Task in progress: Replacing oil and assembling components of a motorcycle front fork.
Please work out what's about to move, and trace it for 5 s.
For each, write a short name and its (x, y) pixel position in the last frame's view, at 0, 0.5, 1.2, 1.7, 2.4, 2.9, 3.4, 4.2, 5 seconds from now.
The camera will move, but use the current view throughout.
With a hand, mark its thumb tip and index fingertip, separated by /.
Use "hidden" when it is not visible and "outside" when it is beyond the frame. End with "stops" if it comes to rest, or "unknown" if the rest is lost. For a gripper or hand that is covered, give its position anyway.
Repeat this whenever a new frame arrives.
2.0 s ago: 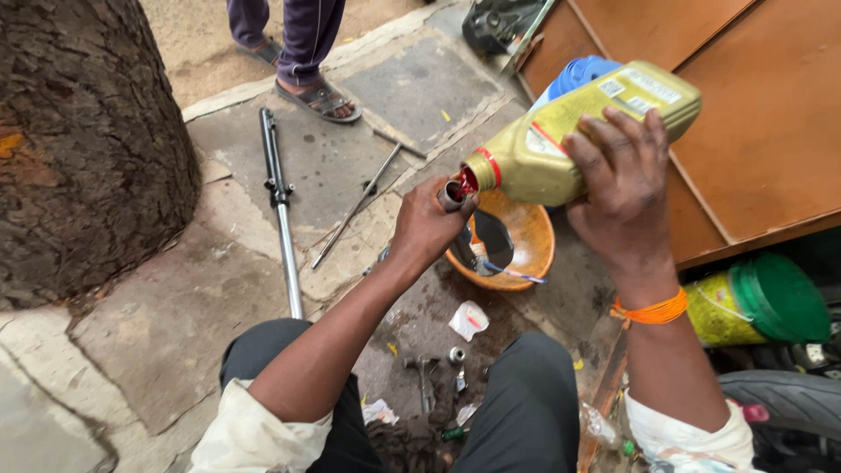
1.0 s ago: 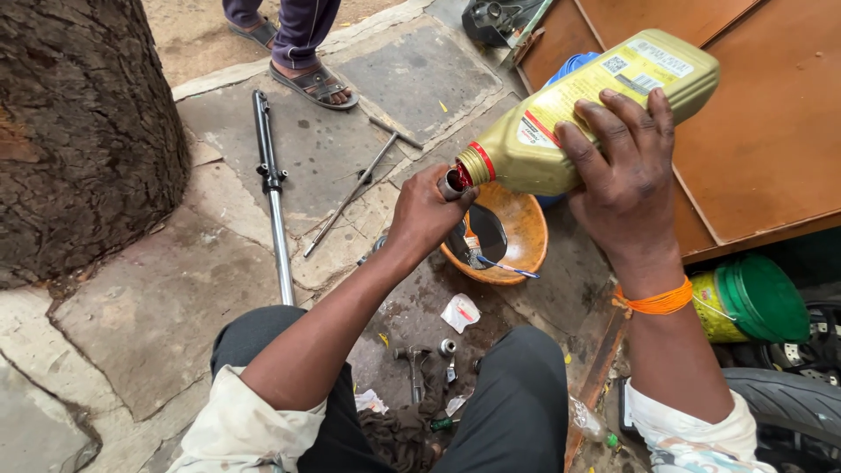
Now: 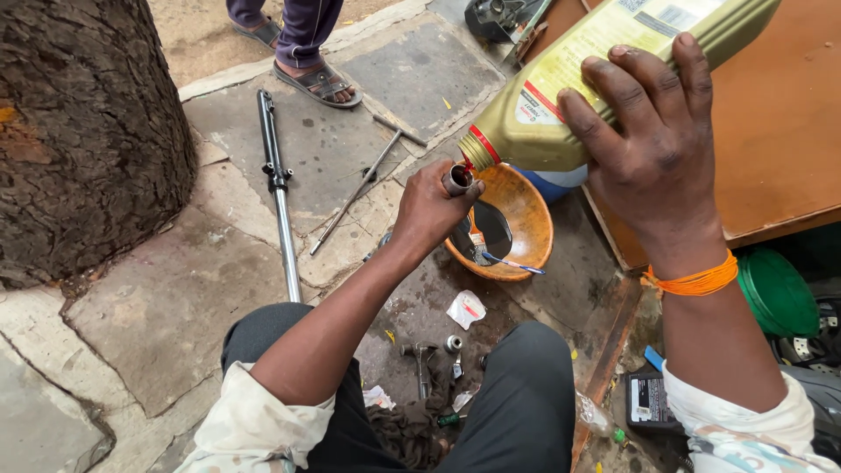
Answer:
gold plastic oil bottle: (615, 68) (624, 59) (590, 72) (582, 66) (562, 55) (572, 45) (561, 51) (550, 34) (510, 46)
chrome and black fork leg: (418, 221) (417, 220) (413, 221) (410, 222) (408, 216) (408, 213) (405, 216) (394, 226) (393, 230)
left hand: (482, 186)/(461, 190) (478, 185)/(462, 186) (478, 183)/(467, 173) (476, 181)/(462, 174) (471, 176)/(455, 169) (471, 175)/(453, 171) (469, 173)/(453, 164) (453, 169)/(432, 169) (447, 167)/(424, 170)
right hand: (592, 111)/(576, 99) (591, 106)/(570, 101) (563, 124)/(531, 113) (566, 115)/(527, 101) (538, 100)/(514, 87) (552, 97)/(524, 86) (531, 109)/(503, 91) (515, 90)/(489, 68) (482, 91)/(476, 69)

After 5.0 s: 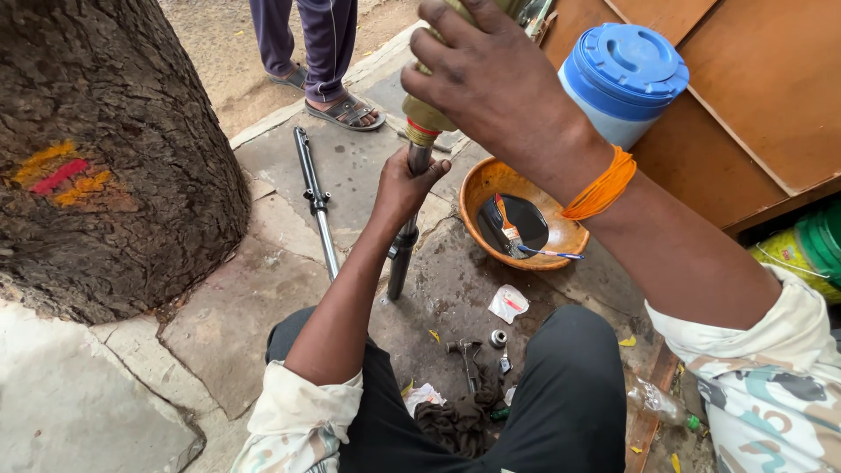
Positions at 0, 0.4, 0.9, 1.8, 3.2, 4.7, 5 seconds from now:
gold plastic oil bottle: (460, 42) (449, 40) (454, 40) (466, 44) (460, 49) (481, 21) (484, 23)

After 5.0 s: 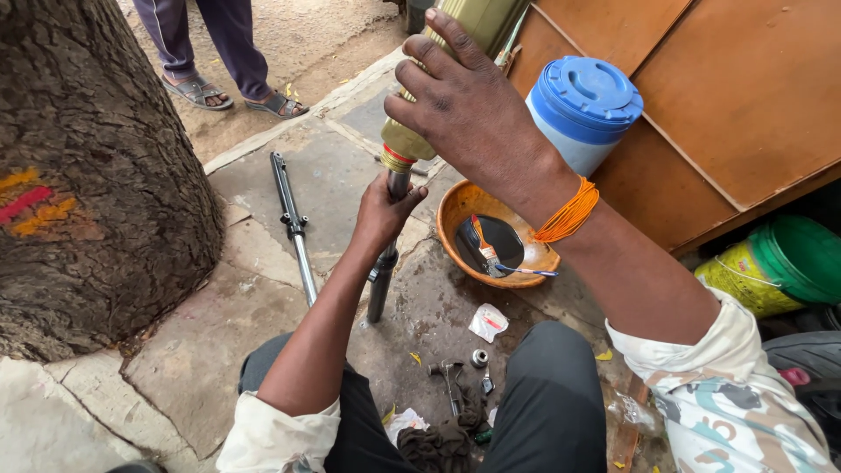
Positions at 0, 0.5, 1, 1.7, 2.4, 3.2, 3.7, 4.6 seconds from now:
gold plastic oil bottle: (449, 63) (449, 67) (443, 71) (451, 72) (463, 64) (462, 74) (472, 71) (463, 73)
right hand: (426, 111)/(405, 100) (427, 112)/(413, 102) (423, 116)/(411, 104) (427, 114)/(414, 104) (448, 100)/(421, 84) (447, 115)/(425, 104) (460, 109)/(431, 99) (452, 110)/(416, 97)

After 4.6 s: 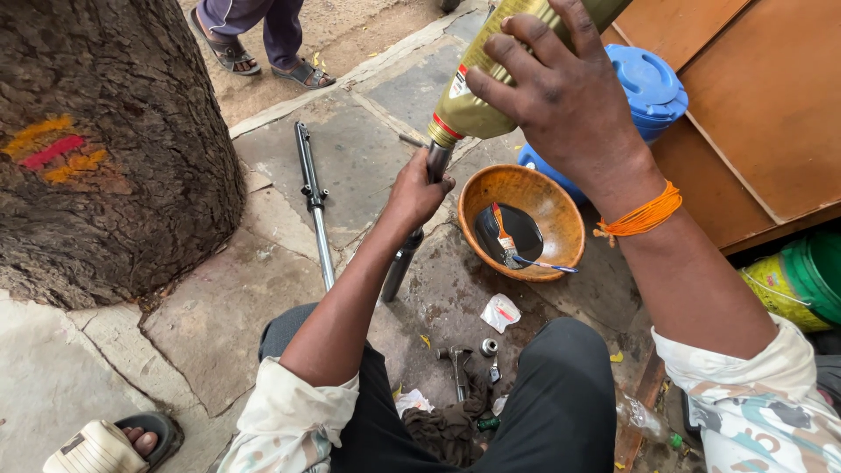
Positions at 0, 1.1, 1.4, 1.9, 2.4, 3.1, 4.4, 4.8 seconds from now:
gold plastic oil bottle: (528, 46) (521, 49) (517, 49) (508, 49) (509, 44) (506, 50) (507, 55) (507, 57)
right hand: (510, 85)/(475, 68) (494, 96)/(472, 83) (491, 103)/(463, 86) (484, 95)/(454, 78) (485, 99)/(461, 79) (483, 105)/(451, 80) (492, 106)/(457, 81) (493, 104)/(459, 79)

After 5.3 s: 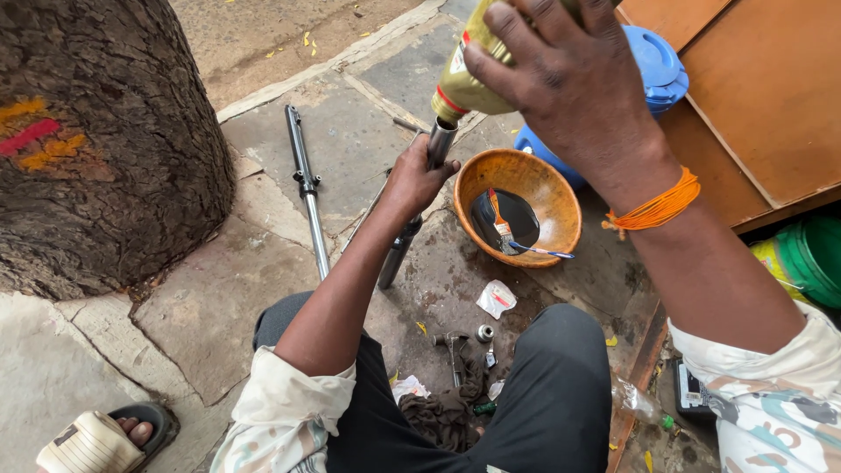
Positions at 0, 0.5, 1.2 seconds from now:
gold plastic oil bottle: (519, 29) (537, 22) (541, 42)
right hand: (514, 74)/(489, 55) (560, 48)/(528, 29) (518, 93)/(496, 69)

